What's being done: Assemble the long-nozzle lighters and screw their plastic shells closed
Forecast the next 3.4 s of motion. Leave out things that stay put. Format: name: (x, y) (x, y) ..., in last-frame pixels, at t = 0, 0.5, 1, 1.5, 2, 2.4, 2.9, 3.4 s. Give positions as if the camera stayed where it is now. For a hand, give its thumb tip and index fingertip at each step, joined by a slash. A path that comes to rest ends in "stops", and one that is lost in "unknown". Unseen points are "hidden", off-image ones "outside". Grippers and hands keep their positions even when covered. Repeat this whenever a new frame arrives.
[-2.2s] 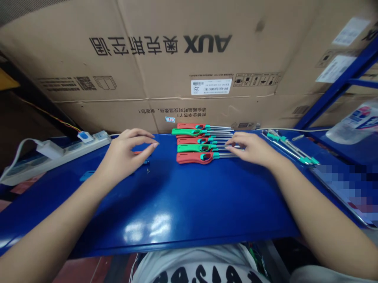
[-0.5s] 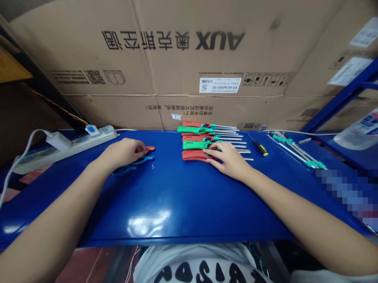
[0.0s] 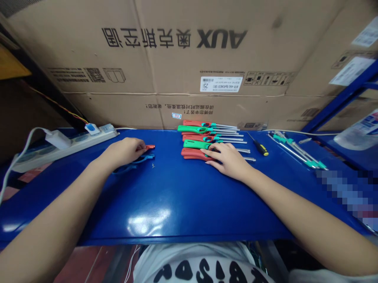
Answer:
red plastic shell half: (145, 148) (145, 147) (143, 144) (172, 155) (204, 175) (210, 177) (212, 167) (212, 200)
left hand: (147, 150)/(144, 152) (145, 151)/(144, 152) (143, 147)/(141, 148) (183, 167)/(182, 168) (200, 188)/(206, 172) (196, 183)/(199, 170) (193, 180)/(196, 170) (194, 179)/(196, 177)
right hand: (207, 162)/(201, 152) (209, 165)/(204, 154) (212, 157)/(210, 152) (208, 167)/(205, 154) (217, 197)/(226, 188) (221, 194)/(231, 184) (223, 160)/(230, 164) (217, 191)/(238, 184)

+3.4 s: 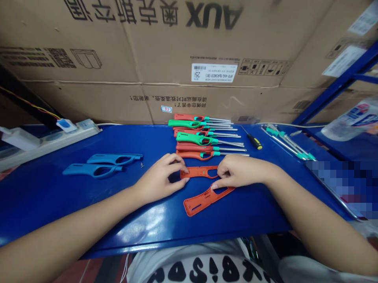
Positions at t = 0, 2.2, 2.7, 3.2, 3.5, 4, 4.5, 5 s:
red plastic shell half: (207, 199) (197, 189) (197, 188) (180, 186) stops
red plastic shell half: (200, 171) (182, 170) stops
metal nozzle tube with wires: hidden hidden (274, 128) (225, 132) (212, 150) (208, 157) (210, 161) (214, 179)
left hand: (187, 178)/(189, 175) (185, 194)/(182, 189) (182, 191)/(181, 187) (166, 191)/(165, 186) (176, 170)/(174, 159) (177, 170)/(180, 167) (176, 170)/(183, 159) (180, 172)/(183, 172)
right hand: (212, 189)/(234, 181) (270, 134)/(271, 131) (271, 127)/(270, 129) (229, 136)/(225, 134) (215, 154)/(212, 150) (212, 159)/(210, 157) (211, 165)/(211, 164) (214, 186)/(210, 187)

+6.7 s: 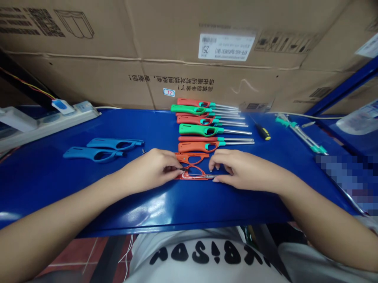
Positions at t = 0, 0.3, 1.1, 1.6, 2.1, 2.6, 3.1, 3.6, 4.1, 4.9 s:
metal nozzle tube with wires: (211, 177) (210, 175) (209, 178) (209, 178) (208, 178) (209, 178) (210, 179) (211, 178) (210, 178) (203, 176)
right hand: (215, 179)/(212, 173) (204, 178)/(204, 176) (207, 185)/(204, 185) (203, 186)/(204, 183) (202, 186)/(206, 184) (202, 186)/(208, 184) (203, 186)/(209, 184) (203, 186)/(209, 183) (203, 186)/(208, 183) (200, 179)/(202, 179)

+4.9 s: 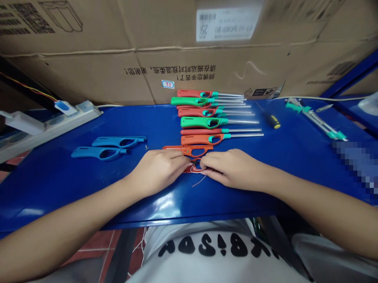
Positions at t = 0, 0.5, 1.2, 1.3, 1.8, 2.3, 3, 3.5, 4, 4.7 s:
metal nozzle tube with wires: (208, 169) (210, 169) (214, 167) (213, 167) (215, 168) (213, 170) (214, 166) (215, 165) (219, 169) (220, 171)
left hand: (189, 163)/(185, 166) (188, 163)/(187, 165) (187, 164)/(187, 166) (187, 164)/(187, 166) (189, 173)/(185, 166) (189, 171)/(192, 161) (193, 174)/(196, 168) (193, 174)/(194, 169) (188, 177)/(199, 169) (188, 177)/(199, 174)
right hand: (204, 172)/(207, 172) (207, 169)/(209, 172) (208, 169)/(204, 171) (208, 169)/(202, 172) (209, 171)/(202, 171) (209, 172)/(205, 174) (205, 165)/(204, 168) (206, 164)/(203, 166) (213, 170)/(212, 176) (214, 174)/(210, 176)

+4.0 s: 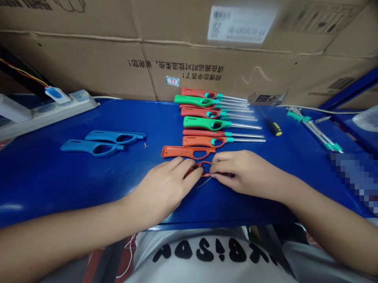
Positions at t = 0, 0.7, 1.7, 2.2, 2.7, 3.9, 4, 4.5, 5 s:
red plastic shell half: (198, 168) (196, 170) (202, 172) (200, 172) (198, 173) (192, 175) (191, 175) (186, 175) (187, 175)
metal nozzle tube with wires: (221, 174) (223, 176) (239, 170) (239, 170) (238, 171) (226, 169) (225, 168) hidden hidden
teal plastic trigger: hidden hidden (293, 116) (290, 118) (276, 114) (204, 170) (203, 170) (200, 171) (200, 171)
right hand: (215, 174)/(213, 180) (216, 178)/(211, 180) (291, 121)/(289, 116) (283, 116)/(286, 114) (273, 121)/(273, 115) (215, 172)/(213, 175) (213, 173)/(211, 176) (210, 174)/(210, 177) (213, 175)/(213, 179)

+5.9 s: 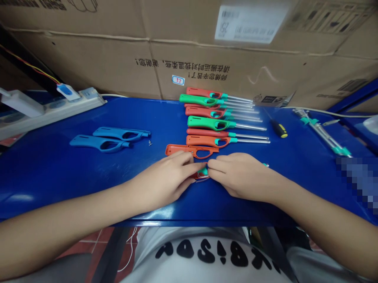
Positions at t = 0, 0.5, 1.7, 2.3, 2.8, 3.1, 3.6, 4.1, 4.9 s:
red plastic shell half: (197, 175) (198, 174) (201, 173) (203, 174) (204, 172) (205, 173) (198, 174) (190, 172) (196, 171)
metal nozzle tube with wires: hidden hidden (243, 169) (244, 170) (244, 170) (244, 170) (253, 169) (261, 168) hidden
small clear gas tank: hidden hidden hidden hidden hidden (333, 111) (200, 136) (188, 147) (198, 163)
left hand: (195, 177)/(208, 167) (196, 176)/(206, 163) (196, 175)/(203, 165) (196, 179)/(205, 175) (196, 179)/(205, 174) (197, 178)/(208, 174) (204, 149)/(211, 145) (201, 154)/(191, 162) (200, 167)/(195, 171)
right hand: (220, 177)/(215, 179) (219, 175)/(215, 177) (256, 123)/(249, 113) (305, 120)/(317, 114) (300, 112)/(304, 111) (327, 112)/(324, 110) (225, 157)/(210, 150) (210, 184)/(205, 180) (208, 169)/(207, 171)

